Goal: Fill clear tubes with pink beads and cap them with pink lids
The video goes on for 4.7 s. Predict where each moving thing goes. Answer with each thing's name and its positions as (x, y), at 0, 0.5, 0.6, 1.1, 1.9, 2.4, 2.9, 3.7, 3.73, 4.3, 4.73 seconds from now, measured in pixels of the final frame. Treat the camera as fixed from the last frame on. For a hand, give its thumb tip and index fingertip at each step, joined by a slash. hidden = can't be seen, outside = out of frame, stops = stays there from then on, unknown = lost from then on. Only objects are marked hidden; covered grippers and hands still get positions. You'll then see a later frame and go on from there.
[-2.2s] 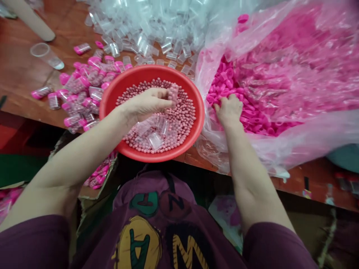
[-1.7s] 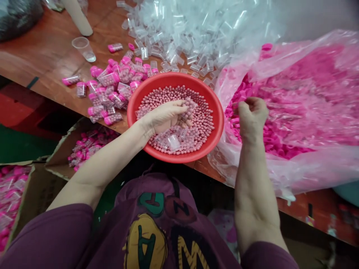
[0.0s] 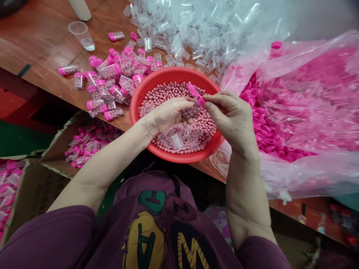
clear tube of pink beads: (190, 110) (191, 106) (192, 106) (191, 105) (193, 105) (187, 111) (192, 112) (200, 113) (199, 114) (170, 82) hidden
pink flip lid: (196, 95) (196, 90) (196, 89) (197, 92) (198, 92) (192, 100) (204, 103) (208, 106) (207, 106) (174, 73) hidden
left hand: (196, 104)/(198, 105) (200, 99)/(198, 102) (200, 99)/(199, 103) (206, 97)/(198, 104) (204, 102)/(200, 106) (202, 107)/(195, 108) (206, 105)/(198, 110) (206, 119)/(208, 117) (207, 118)/(209, 120) (177, 76)/(174, 88) (180, 81)/(181, 82)
right hand: (204, 101)/(197, 101) (202, 93)/(196, 94) (200, 91)/(195, 94) (201, 96)/(198, 96) (203, 103)/(196, 101) (199, 111)/(190, 105) (206, 103)/(205, 84) (192, 124)/(207, 96) (192, 124)/(208, 95) (180, 111)/(190, 85) (166, 113)/(167, 113)

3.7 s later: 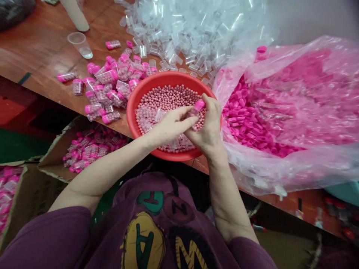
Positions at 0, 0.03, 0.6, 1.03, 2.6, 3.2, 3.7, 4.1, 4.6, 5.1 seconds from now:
clear tube of pink beads: (193, 113) (192, 114) (163, 85) hidden (201, 114) (182, 111) (176, 111) (176, 110) (175, 109) (174, 112)
pink flip lid: (199, 105) (198, 106) (167, 76) hidden hidden hidden hidden hidden hidden hidden
pink flip lid: hidden hidden hidden hidden hidden (212, 96) (185, 101) (194, 98) (179, 101) (180, 104)
left hand: (199, 118)/(200, 116) (199, 116)/(201, 118) (170, 79)/(168, 90) (172, 84)/(173, 85) (194, 120)/(196, 118) (188, 100)/(187, 107) (184, 100)/(181, 106) (181, 103)/(180, 105) (181, 104)/(181, 105) (178, 94)/(180, 108)
right hand: (186, 123)/(198, 96) (186, 123)/(198, 95) (175, 112)/(183, 87) (162, 114)/(162, 114) (230, 123)/(229, 117) (208, 92)/(210, 93) (186, 105)/(180, 96) (194, 101)/(189, 95) (181, 102)/(175, 103) (181, 107)/(176, 106)

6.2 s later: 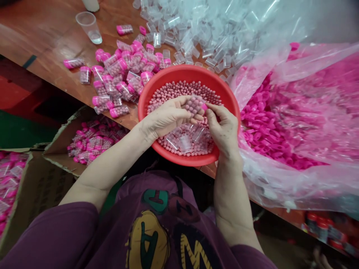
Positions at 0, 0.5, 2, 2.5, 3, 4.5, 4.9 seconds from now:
clear tube of pink beads: (195, 105) (194, 113) (193, 116) (193, 124) (189, 105) hidden hidden
pink flip lid: (204, 108) (208, 104) (200, 110) (199, 124) (195, 98) hidden hidden
left hand: (195, 117)/(201, 101) (201, 114)/(199, 111) (210, 113)/(200, 116) (203, 128)/(200, 128) (211, 96)/(197, 106) (178, 104)/(185, 99) (200, 101)/(206, 94)
right hand: (206, 110)/(201, 104) (213, 109)/(206, 99) (213, 106)/(196, 103) (198, 89)/(179, 88) (183, 119)/(193, 92) (190, 115)/(184, 115) (208, 105)/(207, 98)

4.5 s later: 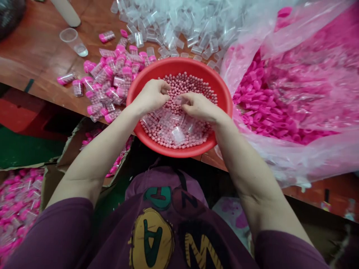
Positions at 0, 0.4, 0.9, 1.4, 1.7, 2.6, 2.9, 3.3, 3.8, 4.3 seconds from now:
clear tube of pink beads: hidden (190, 86) (199, 97) (206, 105) (206, 91) (181, 106) (181, 107) (183, 99) stops
pink flip lid: hidden hidden hidden hidden (257, 99) (191, 96) (191, 93) stops
left hand: (168, 100)/(173, 93) (186, 92)/(191, 84) (174, 92)/(175, 95) (201, 111)/(204, 107) (207, 98)/(210, 93) (187, 101)/(187, 101) (184, 100)/(186, 101) (192, 95)/(189, 96) (199, 92)/(191, 97) (200, 89)/(188, 100)
right hand: (181, 108)/(175, 109) (190, 94)/(192, 88) (210, 85)/(211, 77) (249, 116)/(244, 113) (254, 94)/(261, 94) (192, 97)/(189, 98) (199, 102)/(195, 105) (191, 87)/(186, 89) (195, 90)/(189, 89) (193, 92)/(186, 93)

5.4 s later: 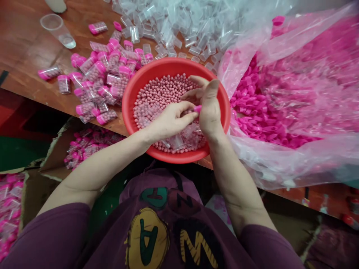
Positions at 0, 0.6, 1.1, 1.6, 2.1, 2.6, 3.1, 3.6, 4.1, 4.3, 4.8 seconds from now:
clear tube of pink beads: (190, 113) (185, 88) (146, 83) (114, 80) stops
pink flip lid: (197, 109) (191, 81) (150, 75) (116, 69) stops
clear tube of pink beads: hidden hidden hidden hidden hidden (200, 101) (182, 103) (170, 101) (180, 107) stops
pink flip lid: hidden hidden hidden hidden hidden hidden (208, 104) (193, 122) (199, 97) (188, 95) (186, 94)
left hand: (199, 113)/(197, 116) (205, 81)/(191, 97) (128, 52)/(121, 33) (178, 103)/(180, 101) (178, 98)/(176, 102) (200, 113)/(206, 108) (183, 101)/(191, 89) (171, 91)/(177, 89) (183, 105)/(185, 98) (186, 100)/(188, 98) (187, 98)/(189, 97)
right hand: (212, 79)/(185, 78) (176, 101)/(181, 82) (160, 118)/(162, 107) (179, 94)/(184, 97) (250, 105)/(244, 108) (243, 108)/(243, 109) (206, 100)/(211, 97) (194, 124)/(188, 119) (199, 106)/(187, 99) (192, 96)/(182, 88) (189, 97)/(181, 85)

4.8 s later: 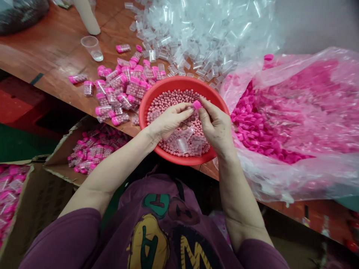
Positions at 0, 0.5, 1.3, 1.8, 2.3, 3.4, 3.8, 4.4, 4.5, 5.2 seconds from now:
clear tube of pink beads: (190, 114) (192, 116) (187, 118) (191, 123) (193, 124) (151, 66) (125, 78) stops
pink flip lid: (197, 105) (199, 110) (194, 112) (200, 123) (197, 122) (156, 58) (126, 70) stops
left hand: (196, 109)/(198, 108) (199, 111)/(200, 112) (194, 113)/(196, 115) (199, 120)/(200, 124) (198, 126)/(198, 130) (158, 74)/(165, 66) (180, 115)/(189, 113) (212, 108)/(208, 109) (213, 110)/(208, 108) (190, 117)/(190, 119)
right hand: (198, 108)/(192, 99) (203, 116)/(195, 101) (199, 118)/(191, 105) (216, 106)/(201, 98) (191, 107)/(192, 92) (196, 111)/(200, 99) (190, 121)/(183, 119) (205, 117)/(209, 112) (206, 117)/(210, 114) (249, 134)/(244, 129)

